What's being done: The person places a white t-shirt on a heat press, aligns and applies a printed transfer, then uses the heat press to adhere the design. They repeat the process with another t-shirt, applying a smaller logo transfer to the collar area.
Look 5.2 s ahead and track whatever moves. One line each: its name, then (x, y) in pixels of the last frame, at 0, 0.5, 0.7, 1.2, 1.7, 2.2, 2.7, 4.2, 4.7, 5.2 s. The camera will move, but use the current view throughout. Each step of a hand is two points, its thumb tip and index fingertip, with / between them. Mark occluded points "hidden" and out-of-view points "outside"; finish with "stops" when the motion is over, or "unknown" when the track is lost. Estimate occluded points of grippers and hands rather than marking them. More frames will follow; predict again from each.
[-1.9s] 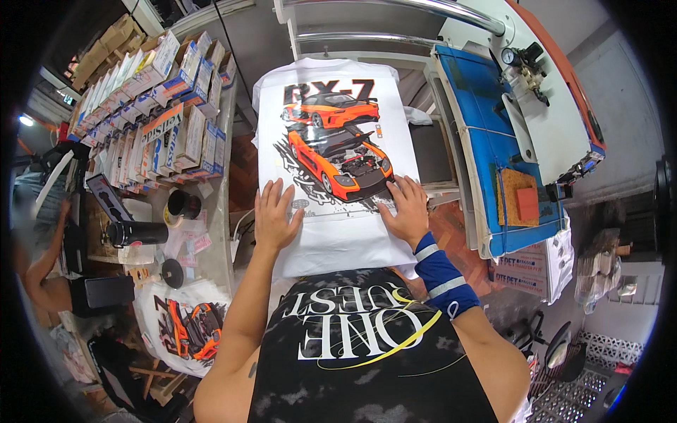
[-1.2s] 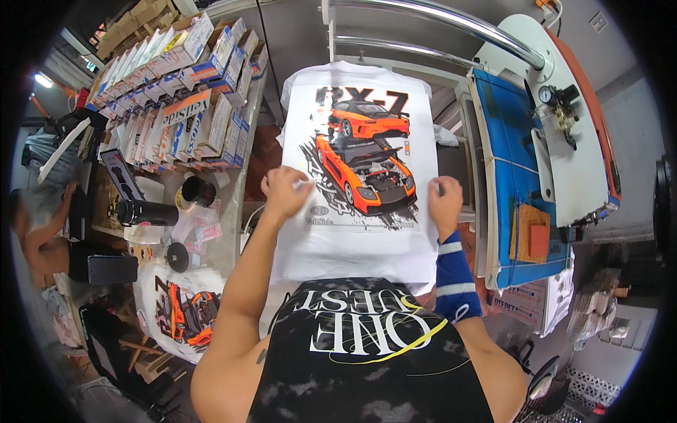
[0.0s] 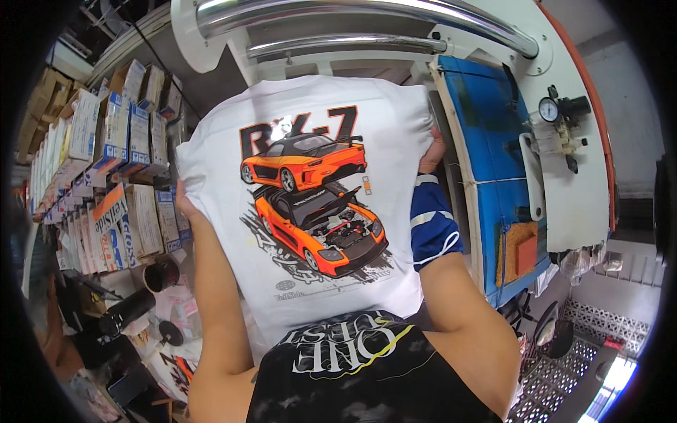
white t-shirt with orange RX-7 car print: (312, 201) (315, 202) (315, 202) (315, 202) (315, 202) (315, 202) (317, 196) (315, 216) (318, 230) (320, 227)
left hand: (179, 179)/(189, 171) (187, 183)/(192, 175) (234, 239)/(228, 230) (264, 258)/(258, 245) (263, 257)/(256, 244) (263, 260)/(258, 248) (202, 183)/(225, 171) (225, 241)/(229, 235) (215, 279)/(217, 274) (210, 281)/(208, 269)
right hand: (433, 127)/(419, 116) (422, 139)/(412, 135) (397, 221)/(399, 206) (378, 252)/(382, 234) (378, 252)/(381, 234) (379, 253)/(383, 236) (427, 141)/(395, 138) (432, 235)/(423, 232) (444, 242)/(439, 237) (441, 241)/(436, 238)

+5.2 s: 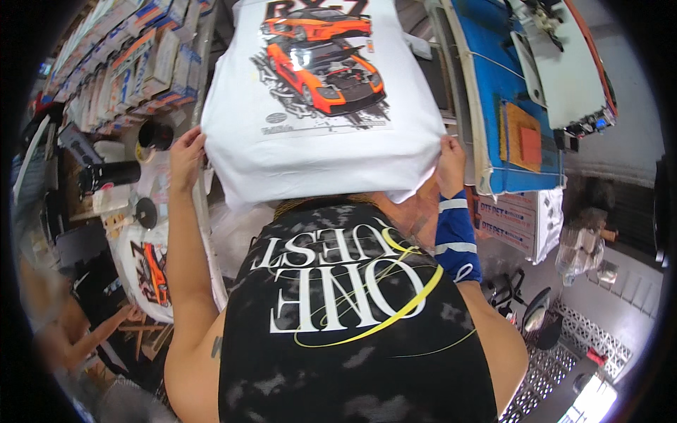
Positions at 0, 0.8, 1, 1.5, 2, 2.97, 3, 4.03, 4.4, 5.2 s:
white t-shirt with orange RX-7 car print: (323, 79) (320, 79) (320, 79) (320, 79) (320, 87) (301, 180) stops
sliding heat press head with blue plate and orange top: (529, 74) (529, 74) (529, 74) (529, 74) (529, 74) (521, 68) (523, 68) (321, 37) (310, 36) (312, 59)
left hand: (202, 134)/(203, 128) (261, 150)/(262, 135) (261, 150)/(262, 134) (257, 145)/(254, 131) (210, 132)/(215, 129) (263, 228)/(265, 236) (264, 233)/(266, 241) (289, 262)/(286, 258) (252, 276)/(254, 273) outside
right hand: (443, 136)/(437, 135) (380, 147)/(389, 128) (380, 148)/(390, 127) (387, 144)/(398, 125) (441, 130)/(433, 125) (552, 113)/(561, 126) (551, 114)/(560, 128) (325, 92)/(396, 20) (301, 75)/(370, 11) (317, 120)/(312, 93)

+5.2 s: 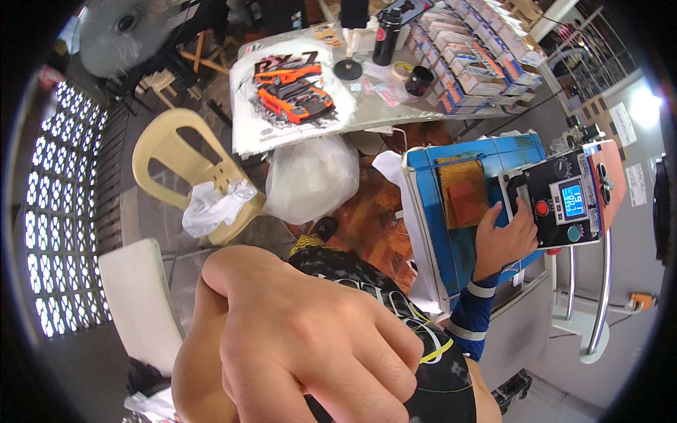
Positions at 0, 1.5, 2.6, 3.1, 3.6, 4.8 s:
sliding heat press head with blue plate and orange top: (513, 196) (510, 202) (535, 204) (522, 206) (518, 200) (523, 194)
left hand: outside (325, 263)/(322, 258) (296, 211)/(299, 214) (301, 197)/(301, 204) (307, 231)/(304, 232) (321, 239)/(317, 237)
right hand: (503, 204)/(521, 196) (494, 204)/(521, 189) (540, 221)/(553, 228) (523, 223)/(537, 225) (515, 210)/(524, 213) (500, 202)/(511, 202)

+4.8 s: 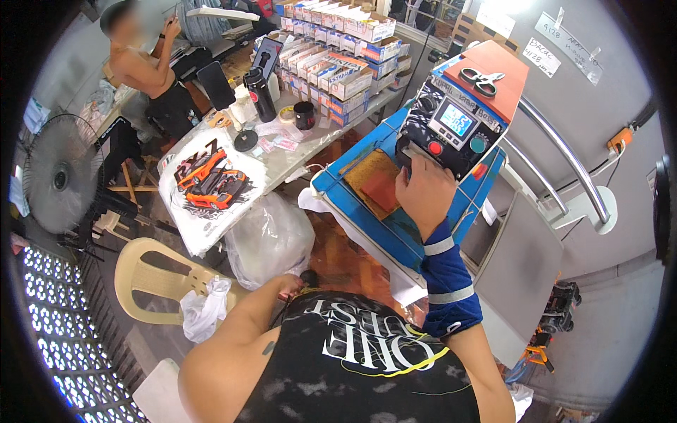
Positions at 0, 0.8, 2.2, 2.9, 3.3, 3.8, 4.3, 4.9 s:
white t-shirt with orange RX-7 car print: (315, 201) (315, 201) (315, 201) (315, 201) (413, 181) (395, 182) (100, 390) outside
sliding heat press head with blue plate and orange top: (428, 148) (435, 136) (464, 151) (541, 239) (552, 249) stops
left hand: (303, 291)/(299, 291) (292, 268)/(292, 265) (291, 241)/(293, 238) (299, 189)/(306, 199) (295, 193)/(301, 199) (286, 137)/(302, 138) outside/(105, 411) outside
right hand: (405, 170)/(415, 163) (389, 167)/(408, 169) (406, 175)/(414, 192) (540, 286)/(540, 297) (472, 288)/(479, 284) (490, 248)/(485, 242) (138, 217)/(103, 145) (208, 350)/(210, 341)

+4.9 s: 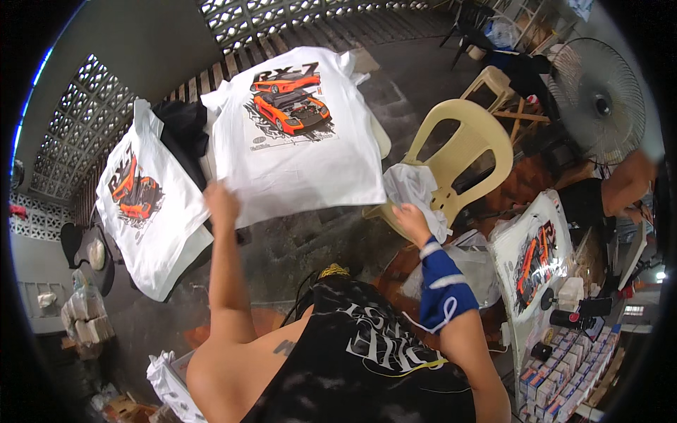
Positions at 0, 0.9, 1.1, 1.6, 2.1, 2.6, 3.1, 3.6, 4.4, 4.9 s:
white t-shirt with orange RX-7 car print: (296, 132) (340, 131) (340, 131) (340, 131) hidden hidden hidden hidden hidden hidden
plain white t-shirt: (415, 192) (417, 194) (415, 197) (441, 334) outside outside outside outside (461, 419) (457, 411)
left hand: (235, 191)/(224, 180) (419, 208)/(417, 200) (431, 224)/(428, 213) (423, 336)/(434, 338) (475, 403)/(482, 406) (503, 381)/(500, 389) (520, 373)/(519, 379) (524, 416)/(526, 411) (513, 377)/(509, 378) (505, 360)/(501, 359)
right hand: (394, 209)/(398, 209) (379, 344)/(379, 343) (383, 312)/(385, 310) (413, 362)/(421, 360) outside outside outside outside outside outside

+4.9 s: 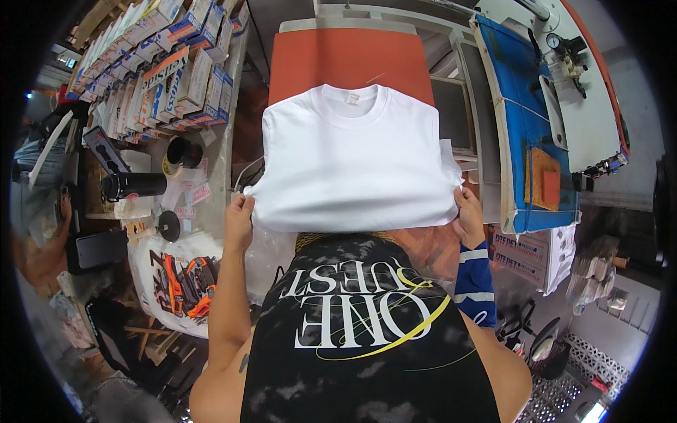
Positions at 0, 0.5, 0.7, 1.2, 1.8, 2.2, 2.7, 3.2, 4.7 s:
small red rubber pad: (550, 189) (550, 189) (547, 183) (349, 177) (330, 75) (344, 90) hidden hidden hidden
left hand: (251, 196)/(257, 199) (238, 197)/(243, 202) (246, 183)/(246, 181) (341, 172)/(342, 159) (313, 76)/(316, 63) (343, 97)/(347, 86) (339, 107)/(335, 99) (343, 135)/(336, 127) (101, 130)/(104, 128)
right hand: (456, 188)/(451, 189) (542, 183)/(548, 178) (546, 184)/(562, 194) (356, 177)/(355, 172) (364, 113)/(364, 98) (368, 104)/(369, 97) (367, 106)/(369, 103) (362, 127)/(374, 127) (374, 137)/(378, 118)

